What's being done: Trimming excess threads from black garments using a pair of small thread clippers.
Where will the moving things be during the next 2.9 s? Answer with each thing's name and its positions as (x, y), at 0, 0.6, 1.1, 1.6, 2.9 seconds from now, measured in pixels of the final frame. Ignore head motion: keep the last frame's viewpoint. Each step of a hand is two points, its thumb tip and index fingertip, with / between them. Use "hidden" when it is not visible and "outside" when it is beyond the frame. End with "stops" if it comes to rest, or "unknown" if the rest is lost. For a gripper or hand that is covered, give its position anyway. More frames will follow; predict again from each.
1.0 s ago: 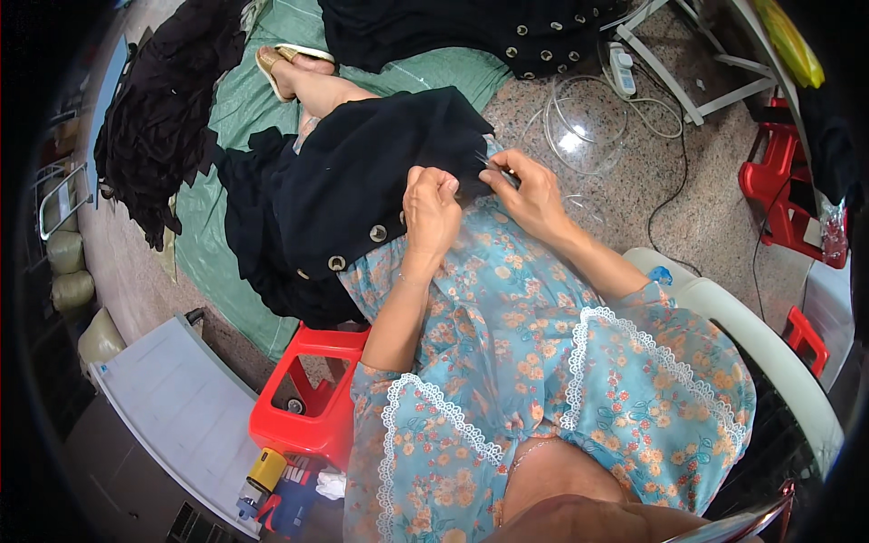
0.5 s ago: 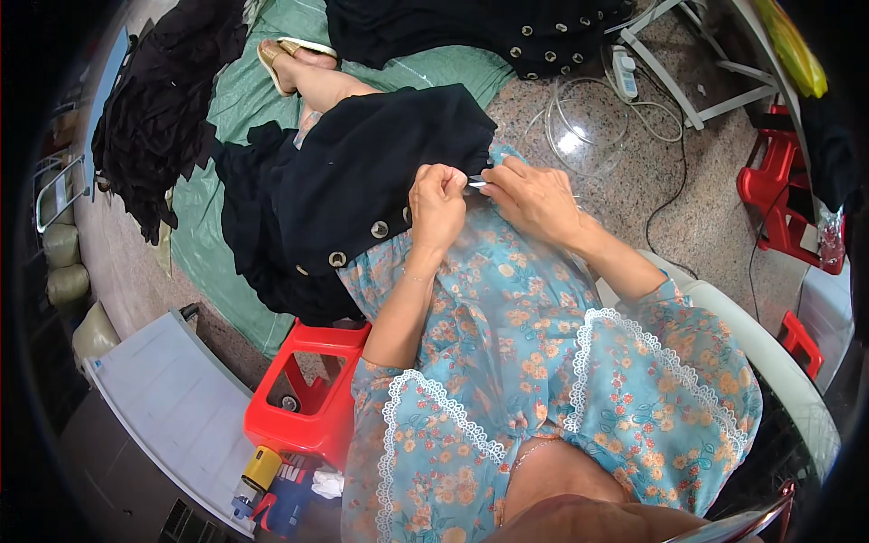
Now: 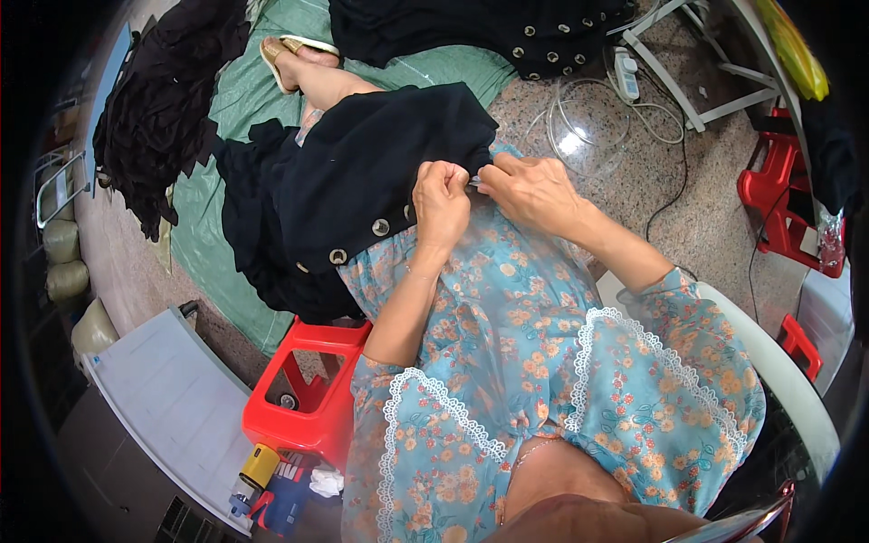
black garment with metal buttons: (376, 164) (355, 177) (355, 177) (320, 217) (542, 132)
small thread clippers: (475, 182) (566, 113) (602, 65) (330, 279) hidden
left hand: (458, 175)/(458, 179) (279, 251)/(280, 254) (321, 293)/(318, 295) (335, 258)/(326, 258) (341, 178)/(336, 157)
right hand: (486, 189)/(497, 181) (536, 113)/(544, 108) (575, 65)/(568, 66) (352, 277)/(320, 253) unknown

